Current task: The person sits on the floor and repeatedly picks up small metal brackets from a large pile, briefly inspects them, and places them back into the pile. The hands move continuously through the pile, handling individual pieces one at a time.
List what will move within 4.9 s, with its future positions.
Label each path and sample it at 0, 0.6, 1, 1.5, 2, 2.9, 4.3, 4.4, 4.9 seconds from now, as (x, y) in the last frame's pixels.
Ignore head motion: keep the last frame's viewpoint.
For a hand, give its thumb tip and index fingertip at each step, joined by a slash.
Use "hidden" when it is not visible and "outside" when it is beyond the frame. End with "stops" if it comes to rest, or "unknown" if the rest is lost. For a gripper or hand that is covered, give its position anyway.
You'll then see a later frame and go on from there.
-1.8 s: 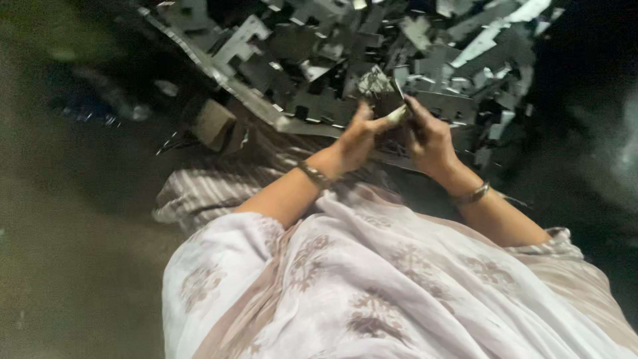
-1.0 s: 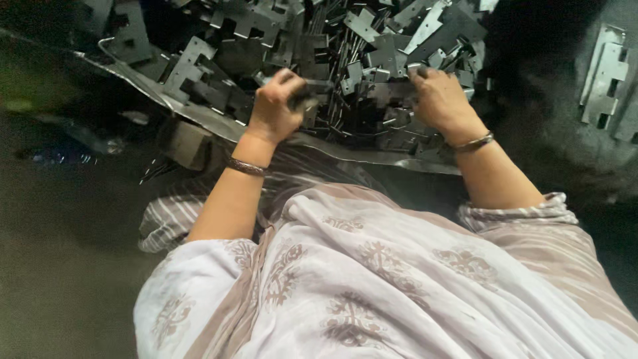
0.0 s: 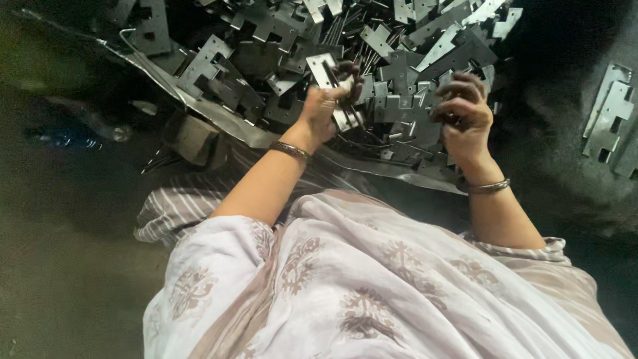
notched steel hinge leaf: (334, 92) (417, 114) (594, 111) hidden hidden hidden hidden hidden hidden
notched steel hinge leaf: (454, 95) (428, 110) (602, 114) hidden hidden hidden hidden hidden hidden
notched steel hinge leaf: hidden hidden hidden (294, 87) (285, 65) (305, 98) (614, 106) hidden hidden
notched steel hinge leaf: hidden hidden hidden (429, 90) (401, 101) (404, 90) (623, 104) hidden hidden
notched steel hinge leaf: hidden hidden hidden hidden hidden hidden (262, 69) (287, 76) (322, 115)
left hand: (351, 87)/(359, 78) (362, 130)/(337, 113) (324, 135)/(309, 104) (304, 95)/(308, 94) (296, 79)/(291, 47) (310, 86)/(322, 76) (260, 66)/(265, 44) (298, 79)/(301, 60) (317, 120)/(327, 108)
right hand: (439, 119)/(438, 109) (439, 121)/(433, 95) (625, 113)/outside (436, 110)/(434, 88) (415, 104)/(407, 88) (397, 109)/(394, 75) (608, 102)/outside (538, 94)/(557, 62) (411, 119)/(400, 110)

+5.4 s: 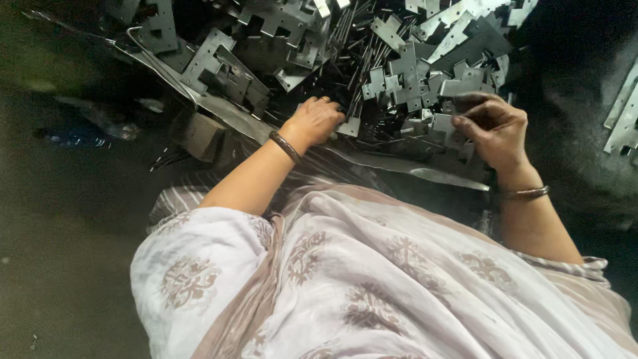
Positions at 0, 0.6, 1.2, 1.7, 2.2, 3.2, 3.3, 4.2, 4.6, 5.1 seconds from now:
notched steel hinge leaf: (337, 122) (329, 106) (418, 104) (629, 101) (636, 114) hidden hidden hidden hidden hidden
notched steel hinge leaf: (465, 102) (424, 90) (432, 99) outside outside hidden hidden hidden hidden hidden
notched steel hinge leaf: hidden hidden hidden hidden (352, 90) (310, 92) (304, 74) (305, 61) (348, 105) (535, 60)
notched steel hinge leaf: hidden hidden hidden hidden hidden (441, 123) (448, 122) (503, 99) (420, 90) (555, 60)
left hand: (330, 123)/(338, 122) (341, 96)/(351, 84) (292, 113)/(260, 60) (228, 91)/(224, 76) (346, 103)/(336, 51) (296, 104)/(297, 73) (288, 102)/(292, 67) (308, 66)/(308, 52) (348, 95)/(364, 83) (326, 116)/(304, 83)
right hand: (459, 114)/(462, 108) (422, 110)/(426, 78) (443, 125)/(437, 97) (627, 120)/outside (570, 83)/(595, 53) (465, 127)/(463, 119) (472, 126)/(472, 120) (513, 82)/(515, 84) (410, 109)/(420, 72) (538, 92)/(548, 74)

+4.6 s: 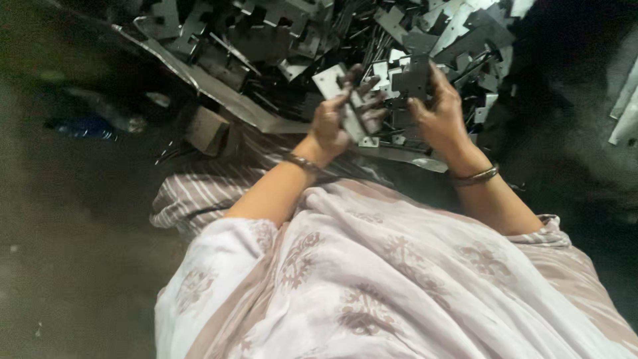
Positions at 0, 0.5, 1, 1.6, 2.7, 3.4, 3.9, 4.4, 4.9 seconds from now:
notched steel hinge leaf: (344, 102) (538, 51) (612, 81) hidden hidden hidden hidden hidden hidden
notched steel hinge leaf: (417, 85) (559, 51) (625, 81) hidden hidden hidden hidden hidden hidden
notched steel hinge leaf: hidden hidden (352, 103) (311, 57) (329, 110) (539, 77) (609, 67) hidden hidden
notched steel hinge leaf: hidden hidden hidden (425, 48) (449, 70) (559, 76) (618, 65) hidden hidden
notched steel hinge leaf: (369, 118) (369, 118) (369, 118) (369, 118) hidden (383, 130) (373, 105) (342, 98) (357, 99)
notched steel hinge leaf: hidden hidden hidden hidden hidden hidden hidden (412, 93) (459, 104)
left hand: (344, 91)/(360, 78) (323, 113)/(300, 79) (346, 103)/(355, 90) (319, 75)/(316, 59) (329, 86)/(351, 78) (368, 132)/(395, 117) (369, 110)/(376, 104) (323, 91)/(331, 88) (348, 101)/(357, 87)
right hand: (408, 105)/(418, 66) (542, 85)/(552, 65) (463, 89)/(472, 54) (426, 88)/(419, 63) (454, 104)/(453, 91) (558, 106)/(569, 80) (553, 79)/(565, 55) (443, 94)/(439, 88) (469, 119)/(453, 91)

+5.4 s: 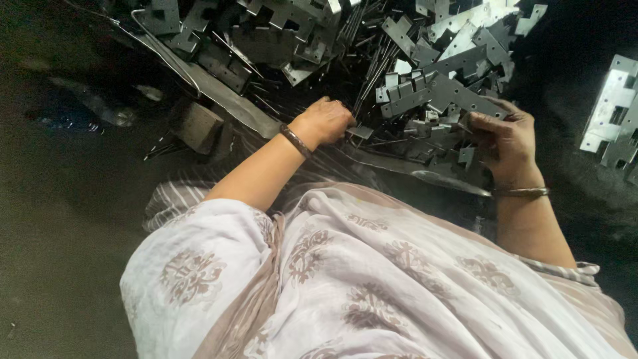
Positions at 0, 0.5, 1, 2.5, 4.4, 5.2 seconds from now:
notched steel hinge leaf: (354, 130) (360, 112) (427, 103) hidden hidden hidden
notched steel hinge leaf: (467, 100) (405, 114) (444, 96) hidden hidden hidden
notched steel hinge leaf: hidden hidden hidden hidden (355, 93) (455, 84)
left hand: (338, 129)/(351, 125) (362, 109)/(377, 106) (337, 123)/(332, 66) (333, 89)/(336, 82) (351, 79)/(354, 72) (331, 80)/(322, 33)
right hand: (474, 115)/(479, 97) (416, 132)/(428, 99) (470, 122)/(464, 96) (478, 94)/(476, 84) (609, 58)/(628, 26) (457, 89)/(458, 68)

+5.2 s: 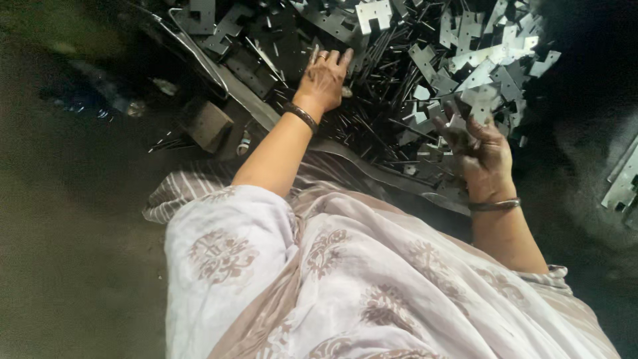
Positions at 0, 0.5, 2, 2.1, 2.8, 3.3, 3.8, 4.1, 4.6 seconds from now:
notched steel hinge leaf: (471, 112) (417, 101) (573, 106) (635, 115) hidden hidden hidden hidden hidden
notched steel hinge leaf: hidden hidden hidden hidden (373, 109) (315, 70) (333, 100) (341, 113) (375, 134)
notched steel hinge leaf: hidden hidden hidden hidden hidden (511, 106) (509, 125) (514, 120) (416, 161)
left hand: (349, 94)/(347, 49) (349, 99)/(350, 74) (313, 92)/(328, 62) (303, 96)/(318, 69) (373, 110)/(374, 102) (295, 51)/(303, 41) (365, 145)/(366, 144) (346, 126)/(342, 115) (378, 114)/(402, 111)
right hand: (473, 116)/(474, 97) (427, 116)/(413, 94) (560, 137)/(573, 113) (610, 143)/outside (454, 113)/(440, 93) (535, 119)/(527, 115) (522, 137)/(535, 121) (505, 143)/(517, 122) (424, 168)/(416, 149)

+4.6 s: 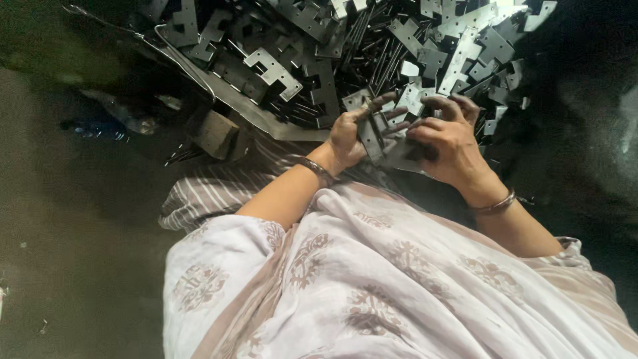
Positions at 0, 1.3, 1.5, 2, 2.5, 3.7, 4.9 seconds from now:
notched steel hinge leaf: hidden (360, 56) (310, 65) (323, 82) (280, 79) outside hidden
notched steel hinge leaf: hidden hidden hidden (441, 117) (439, 80) outside hidden
left hand: (368, 104)/(392, 96) (331, 63)/(318, 53) (314, 80)/(316, 41) (329, 78)/(328, 77) (286, 66)/(296, 62) (346, 103)/(349, 96) (305, 100)/(307, 100)
right hand: (420, 154)/(409, 136) (409, 131)/(408, 81) (410, 126)/(409, 83) (464, 117)/(462, 104) (444, 105)/(447, 88) outside (464, 81)/(458, 67)

